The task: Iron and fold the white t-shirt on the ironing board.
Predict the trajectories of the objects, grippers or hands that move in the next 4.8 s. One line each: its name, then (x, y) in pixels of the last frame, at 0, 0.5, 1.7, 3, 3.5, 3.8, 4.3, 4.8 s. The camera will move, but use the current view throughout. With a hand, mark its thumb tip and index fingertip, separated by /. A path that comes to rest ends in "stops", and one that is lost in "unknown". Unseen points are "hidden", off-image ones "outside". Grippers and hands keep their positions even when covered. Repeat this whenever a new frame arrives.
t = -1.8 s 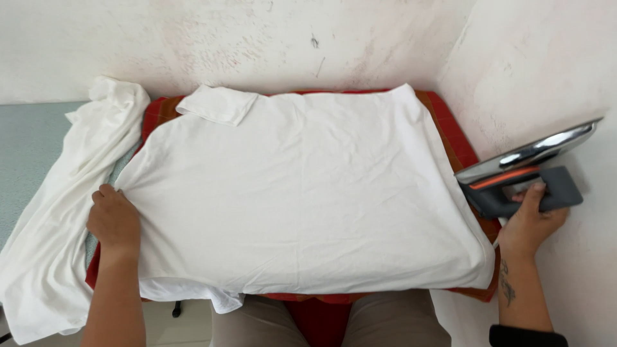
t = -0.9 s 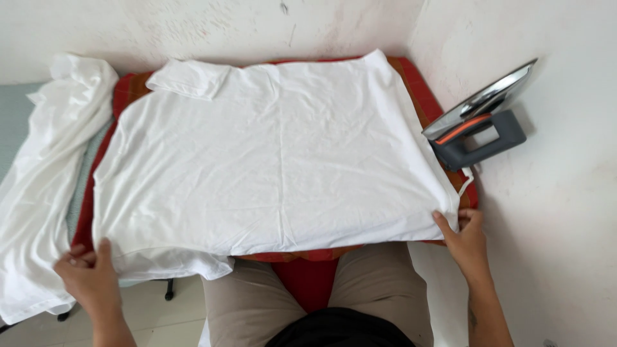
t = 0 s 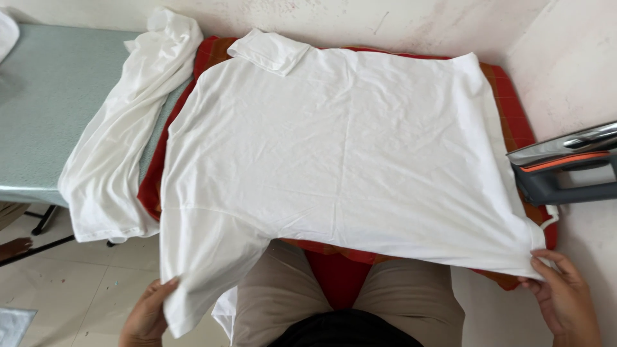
white t-shirt: (339, 159) (345, 123) (346, 118) (351, 118) (358, 114) (362, 115) (364, 111) (357, 114)
left hand: (178, 280)/(184, 285) (181, 90)/(191, 69) (195, 145)/(191, 145) (185, 143)/(159, 126) (204, 128)/(187, 129) (200, 124)/(192, 126) (210, 115)/(198, 112) (221, 139)/(164, 129)
right hand: (533, 260)/(534, 254) (502, 171)/(522, 146) (476, 148)/(498, 128) (472, 146)/(488, 122) (458, 141)/(473, 127) (460, 144)/(475, 129) stops

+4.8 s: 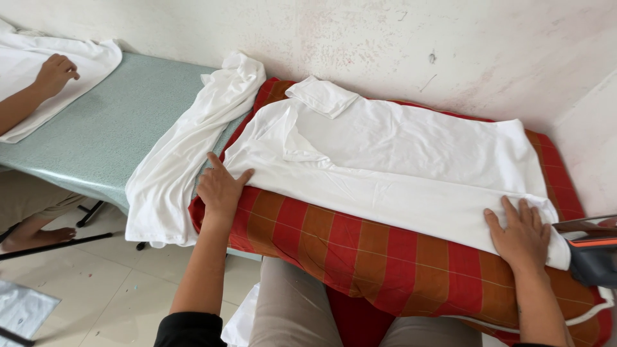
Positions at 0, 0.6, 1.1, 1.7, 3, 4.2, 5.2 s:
white t-shirt: (386, 166) (388, 163) (386, 160) (384, 164) (373, 155) (367, 145) (355, 170)
left hand: (255, 171)/(208, 156) (257, 141)/(242, 146) (261, 137)/(252, 133) (216, 168)/(212, 168) (217, 160)/(208, 153) (192, 127)/(186, 117) (376, 201)/(377, 179)
right hand: (488, 211)/(504, 199) (488, 206)/(504, 194) (486, 204)/(501, 193) (483, 209)/(499, 198) (366, 188)/(380, 168) (582, 238)/(562, 226) (502, 218)/(501, 213)

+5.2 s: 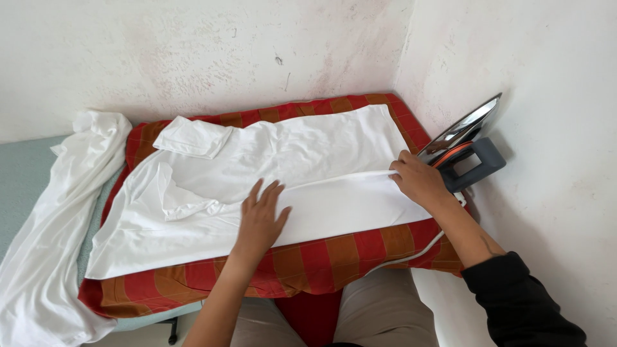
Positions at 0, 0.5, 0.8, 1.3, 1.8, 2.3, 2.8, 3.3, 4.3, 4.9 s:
white t-shirt: (260, 188) (260, 183) (258, 186) (260, 185) (267, 184) (271, 184) (274, 182) (273, 183) (269, 184) (270, 188)
left hand: (290, 209)/(283, 188) (378, 179)/(378, 174) (370, 168)/(374, 166) (366, 180)/(359, 177) (346, 211)/(344, 206) (331, 230)/(331, 228) (334, 233)/(332, 234) (280, 244)/(277, 243) (207, 244)/(176, 228) (118, 267)/(100, 265)
right hand: (396, 178)/(394, 173) (397, 180)/(406, 170) (413, 197)/(423, 174) (426, 204)/(428, 180) (426, 195)/(427, 178) (425, 193)/(426, 178) (427, 191)/(426, 178) (419, 187)/(423, 172) (359, 203)/(364, 183) (238, 226)/(224, 204)

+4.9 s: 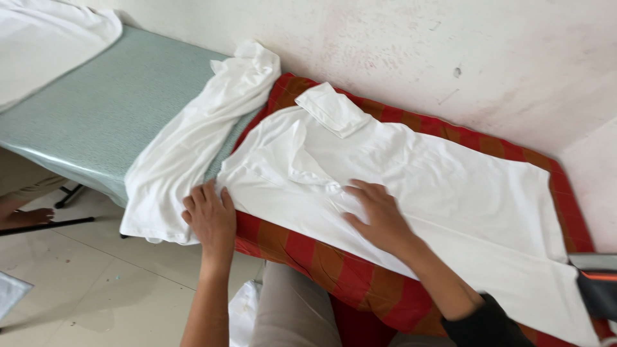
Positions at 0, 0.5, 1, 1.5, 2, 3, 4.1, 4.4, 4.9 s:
white t-shirt: (395, 198) (399, 190) (393, 188) (382, 181) (406, 190) (373, 235) (384, 240) stops
left hand: (224, 193)/(212, 184) (216, 196)/(216, 183) (215, 198)/(217, 184) (215, 199)/(217, 185) (224, 200)/(230, 195) (288, 127)/(279, 125) (272, 117)/(266, 118) (276, 123)/(255, 132) (279, 108)/(274, 126)
right hand: (348, 218)/(344, 190) (369, 143)/(374, 132) (297, 138)/(307, 123) (313, 160)/(313, 150) (342, 239)/(345, 225) (529, 199)/(541, 199) (557, 188)/(562, 187) (542, 190)/(548, 188) (555, 194)/(562, 190)

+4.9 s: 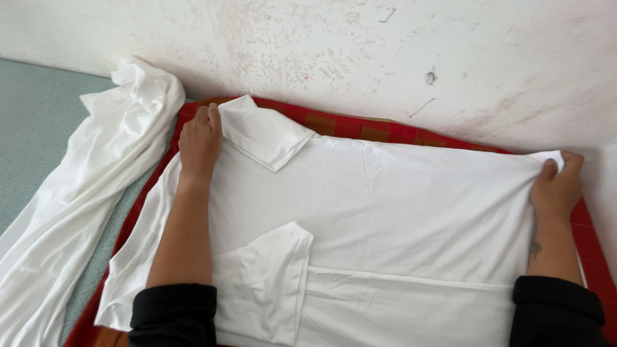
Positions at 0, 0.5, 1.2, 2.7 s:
white t-shirt: (362, 246) (353, 249) (365, 221) (374, 218)
left hand: (211, 108)/(212, 130) (204, 112)/(192, 85) (234, 115)/(225, 97) (231, 113)/(215, 119)
right hand: (554, 162)/(563, 156) (550, 163)/(570, 153) (518, 148)/(531, 154) (540, 155)/(554, 169)

